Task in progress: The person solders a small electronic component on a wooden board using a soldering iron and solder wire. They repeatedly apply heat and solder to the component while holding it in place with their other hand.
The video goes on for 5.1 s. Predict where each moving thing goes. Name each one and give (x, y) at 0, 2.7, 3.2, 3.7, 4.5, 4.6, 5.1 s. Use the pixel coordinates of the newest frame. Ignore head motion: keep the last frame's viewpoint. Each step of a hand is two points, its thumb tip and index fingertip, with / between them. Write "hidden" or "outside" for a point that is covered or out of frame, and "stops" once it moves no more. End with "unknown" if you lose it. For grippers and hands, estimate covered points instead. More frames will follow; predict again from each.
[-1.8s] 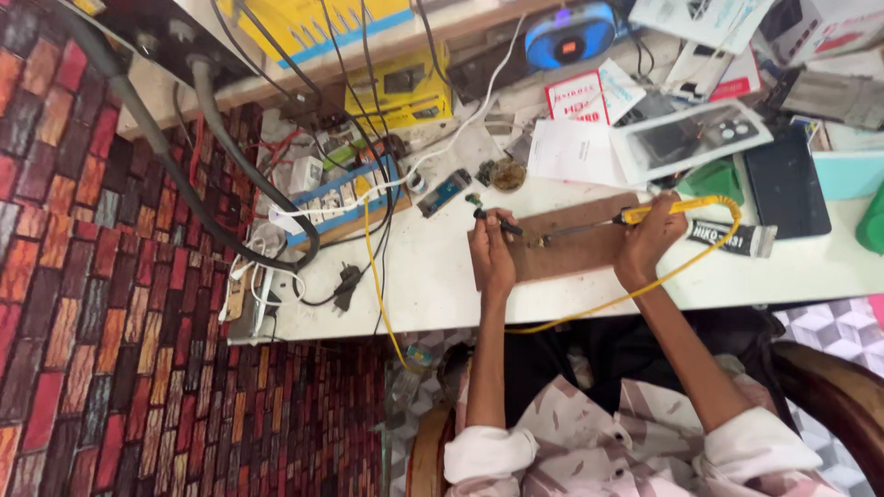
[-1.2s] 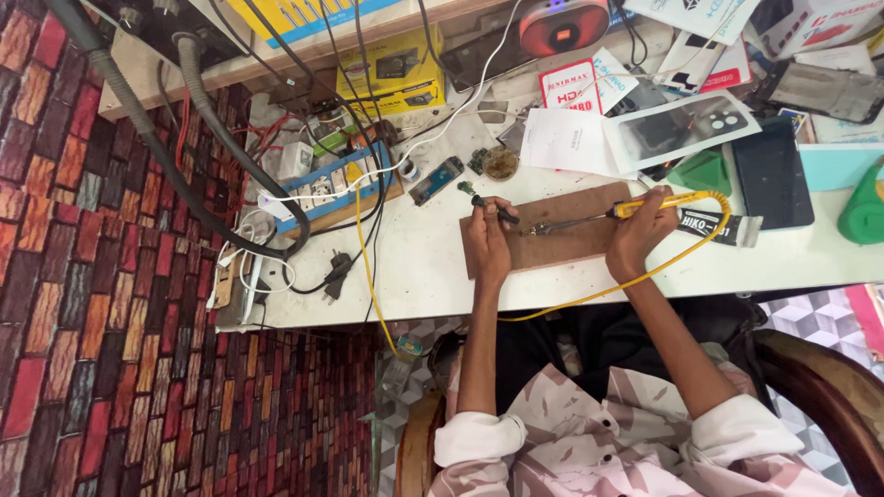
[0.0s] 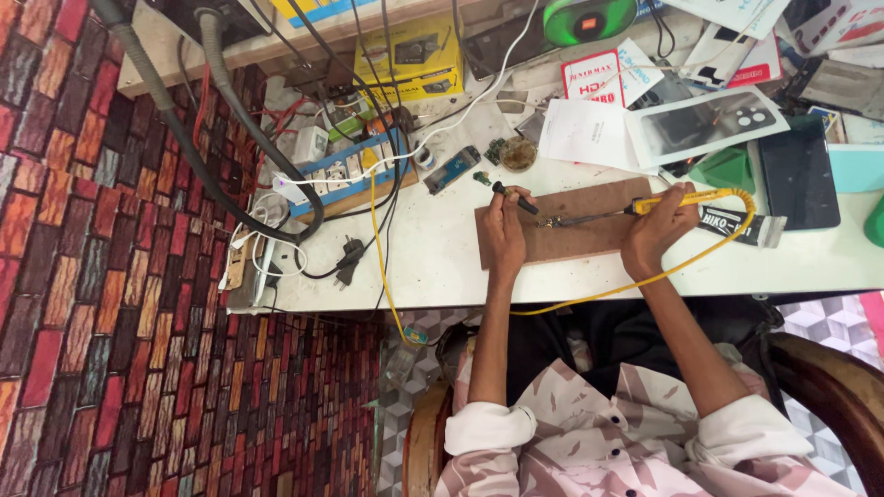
yellow soldering iron: (644, 206) (655, 170) (647, 171) (639, 171) (620, 142) (609, 145) (582, 160)
black and yellow precision screwdriver: (524, 203) (508, 224) (508, 224) (508, 224) (501, 224) (510, 237) (480, 195)
right hand: (681, 185)/(662, 204) (679, 161)/(664, 166) (673, 162)/(659, 169) (661, 163)/(649, 166) (634, 140)/(629, 142) (627, 140)/(622, 145) (590, 162)/(586, 153)

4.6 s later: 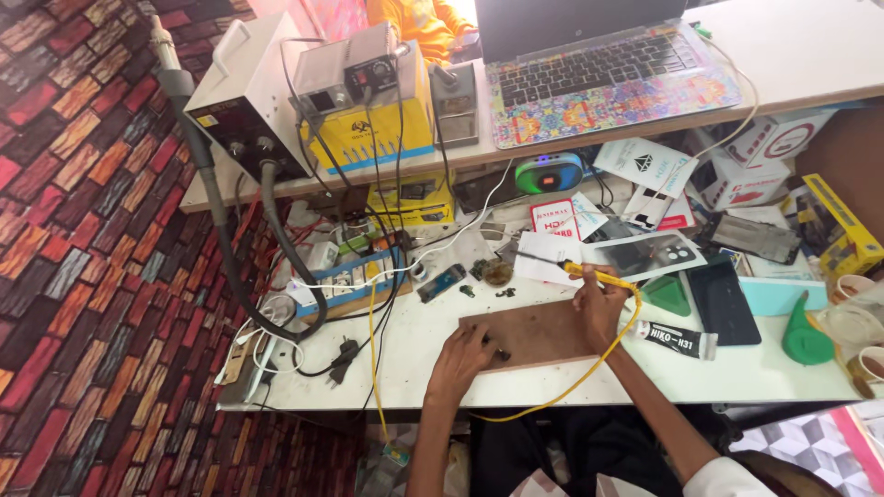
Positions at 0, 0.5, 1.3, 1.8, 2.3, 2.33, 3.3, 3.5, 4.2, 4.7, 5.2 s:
yellow soldering iron: (575, 269) (552, 280) (565, 280) (568, 275) (566, 277) (566, 277) (572, 276) (570, 275) (570, 277) (569, 278) (553, 281)
black and yellow precision screwdriver: (493, 347) (465, 306) (467, 299) (487, 296) (514, 332) (513, 337) (517, 352) (509, 358) (513, 348) (505, 353) (463, 312)
small circuit board piece: (506, 293) (506, 293) (506, 293) (506, 293) (506, 293) (506, 293) (506, 293) (506, 293) (521, 343) stops
left hand: (478, 353)/(490, 340) (453, 302)/(459, 296) (467, 301)/(474, 298) (505, 297)/(514, 281) (503, 329)/(513, 310) (506, 334)/(516, 314) (515, 357)/(521, 334) (512, 361)/(517, 335) (508, 349)/(514, 328) (507, 352)/(504, 325) (454, 303)/(468, 302)
right hand: (588, 266)/(585, 270) (559, 282)/(555, 275) (577, 279)/(571, 274) (580, 277)/(574, 271) (578, 279)/(572, 272) (578, 279)/(572, 272) (583, 278)/(578, 272) (582, 276)/(578, 272) (581, 278)/(577, 274) (578, 280)/(575, 275) (556, 284)/(554, 276)

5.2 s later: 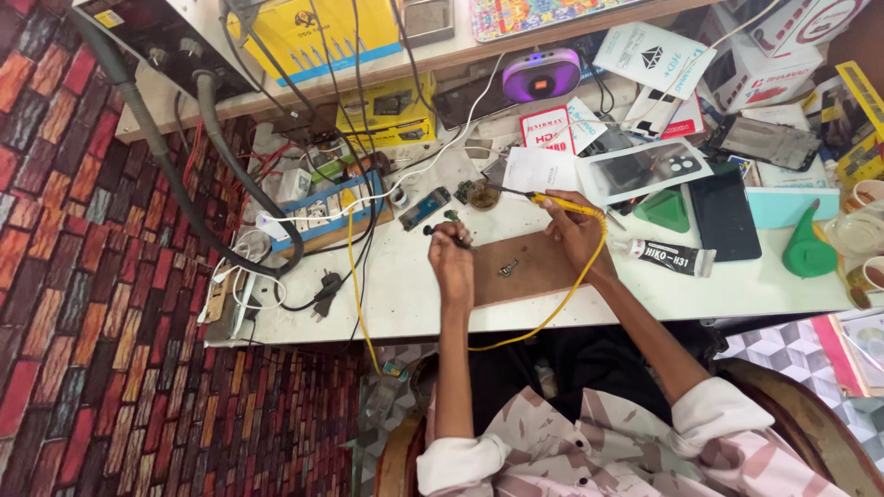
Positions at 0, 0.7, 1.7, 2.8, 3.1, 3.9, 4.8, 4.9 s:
yellow soldering iron: (544, 200) (545, 195) (534, 204) (596, 216) (603, 236) (593, 245) stops
black and yellow precision screwdriver: (450, 237) (455, 243) (453, 246) (475, 253) (471, 248) (478, 250) stops
left hand: (440, 229)/(454, 227) (426, 234)/(440, 221) (426, 234)/(441, 224) (459, 237)/(477, 240) (448, 232)/(468, 236) (466, 239)/(482, 246) stops
right hand: (548, 204)/(546, 195) (552, 200)/(548, 191) (537, 211)/(536, 199) (620, 215)/(605, 212) (636, 219)/(613, 235) (623, 224)/(610, 247) stops

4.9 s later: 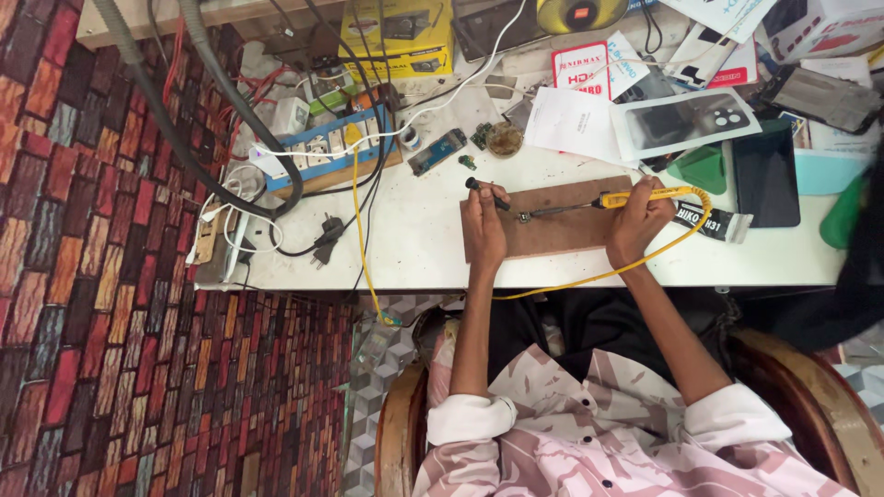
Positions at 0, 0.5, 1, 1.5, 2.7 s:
yellow soldering iron: (613, 200) (592, 192) (567, 184) (559, 190) (601, 150)
left hand: (485, 185)/(502, 198) (486, 184)/(502, 196) (485, 182)/(502, 192) (482, 182)/(500, 193) (457, 182)/(477, 181)
right hand: (647, 177)/(635, 207) (612, 162)/(615, 193) (556, 173)/(579, 179) (542, 202)/(554, 194) (618, 148)/(617, 153)

